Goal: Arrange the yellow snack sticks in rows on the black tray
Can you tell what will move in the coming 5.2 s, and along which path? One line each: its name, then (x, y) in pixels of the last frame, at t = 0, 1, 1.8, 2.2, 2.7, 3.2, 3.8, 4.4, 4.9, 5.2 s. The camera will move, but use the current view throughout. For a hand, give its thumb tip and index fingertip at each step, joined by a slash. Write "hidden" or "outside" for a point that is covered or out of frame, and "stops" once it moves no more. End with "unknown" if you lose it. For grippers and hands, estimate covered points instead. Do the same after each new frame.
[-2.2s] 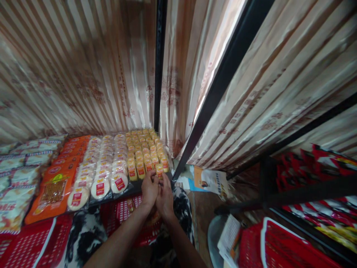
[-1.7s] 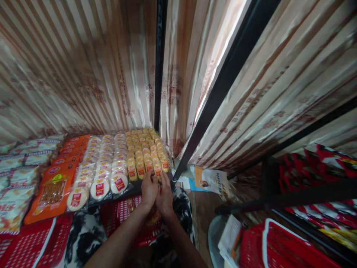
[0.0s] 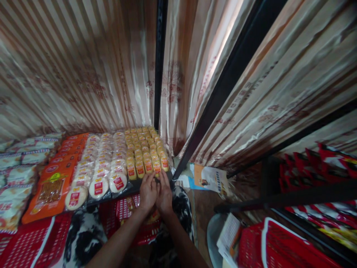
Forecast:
yellow snack stick packet: (157, 168) (156, 168) (155, 161) hidden hidden hidden hidden hidden hidden (155, 162)
left hand: (153, 179)/(156, 172) (146, 186)/(152, 178) (141, 172)/(142, 160) (142, 172)/(142, 160) (144, 171)/(141, 159) (147, 170)/(144, 158) stops
right hand: (160, 184)/(160, 171) (158, 188)/(155, 177) (150, 166)/(151, 155) (150, 166)/(151, 156) (150, 165)/(151, 155) (151, 161)/(154, 152) (151, 160)/(153, 152) (150, 159)/(153, 150) (150, 159)/(153, 149) (155, 163)/(161, 152)

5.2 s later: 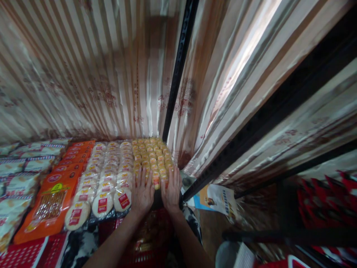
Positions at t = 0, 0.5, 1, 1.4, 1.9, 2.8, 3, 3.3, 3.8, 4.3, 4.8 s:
left hand: (153, 186)/(152, 172) (157, 187)/(155, 173) (156, 185)/(154, 172) (156, 184)/(153, 171) (155, 183)/(153, 171) (156, 184)/(155, 172) (158, 187)/(159, 174) (159, 187)/(159, 174) (159, 188)/(161, 175) (155, 188)/(153, 174) (148, 187)/(146, 174)
right hand: (164, 180)/(171, 168) (160, 179)/(168, 167) (160, 175)/(167, 165) (159, 175)/(166, 164) (159, 174)/(166, 165) (165, 186)/(173, 174) (166, 184)/(172, 173) (166, 184)/(172, 172) (164, 184)/(172, 172) stops

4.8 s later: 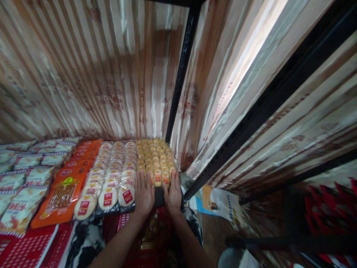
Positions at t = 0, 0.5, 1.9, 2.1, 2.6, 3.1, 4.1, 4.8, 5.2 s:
round white cake packet with red label: (127, 196) (127, 196) (129, 194) (128, 192) (128, 189) (129, 188) (128, 187) stops
round white cake packet with red label: (108, 199) (108, 199) (107, 200) (106, 197) (109, 196) (110, 195) (111, 193) stops
round white cake packet with red label: (85, 208) (85, 208) (85, 208) (85, 208) (85, 203) (89, 200) (89, 198) stops
left hand: (151, 185)/(149, 172) (152, 185)/(150, 172) (124, 198)/(119, 184) (115, 197)/(111, 183) (105, 197)/(96, 184) (107, 195)/(102, 182) (107, 191)/(102, 178) stops
right hand: (165, 183)/(174, 172) (165, 183)/(173, 172) (136, 196)/(135, 182) (125, 192)/(124, 178) (117, 189)/(122, 175) (117, 188)/(122, 175) (115, 189)/(119, 175) stops

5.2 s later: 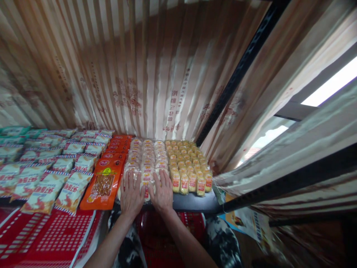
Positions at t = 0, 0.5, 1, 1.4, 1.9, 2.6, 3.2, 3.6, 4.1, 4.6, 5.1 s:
left hand: (143, 186)/(139, 173) (143, 185)/(139, 173) (144, 185)/(140, 172) (143, 186)/(136, 173) (140, 183)/(134, 172) (141, 184)/(134, 172) (144, 190)/(141, 177) (150, 197)/(147, 182) (150, 199)/(148, 184) (146, 200)/(142, 185) (147, 198)/(143, 183)
right hand: (150, 186)/(154, 174) (150, 184)/(154, 173) (150, 185)/(154, 173) (151, 185)/(154, 173) (150, 184)/(154, 172) (155, 187)/(156, 174) (158, 199)/(162, 185) (156, 199)/(160, 185) (158, 196)/(162, 183) stops

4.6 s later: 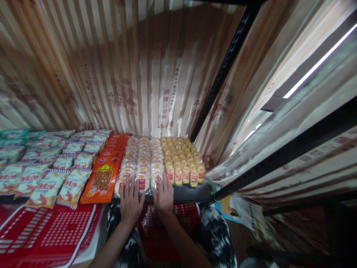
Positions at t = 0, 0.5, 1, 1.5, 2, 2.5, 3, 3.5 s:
left hand: (143, 193)/(139, 179) (143, 191)/(140, 177) (143, 191)/(139, 178) (139, 193)/(137, 179) (132, 192)/(129, 180) stops
right hand: (154, 187)/(159, 177) (155, 187)/(158, 176) (147, 191)/(143, 180) stops

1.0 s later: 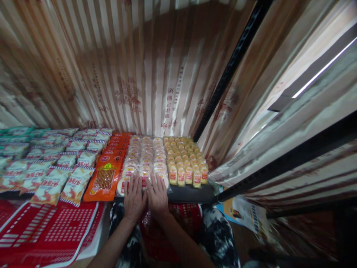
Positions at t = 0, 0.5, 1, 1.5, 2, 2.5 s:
left hand: (145, 191)/(142, 177) (142, 192)/(140, 178) (135, 191)/(132, 179) stops

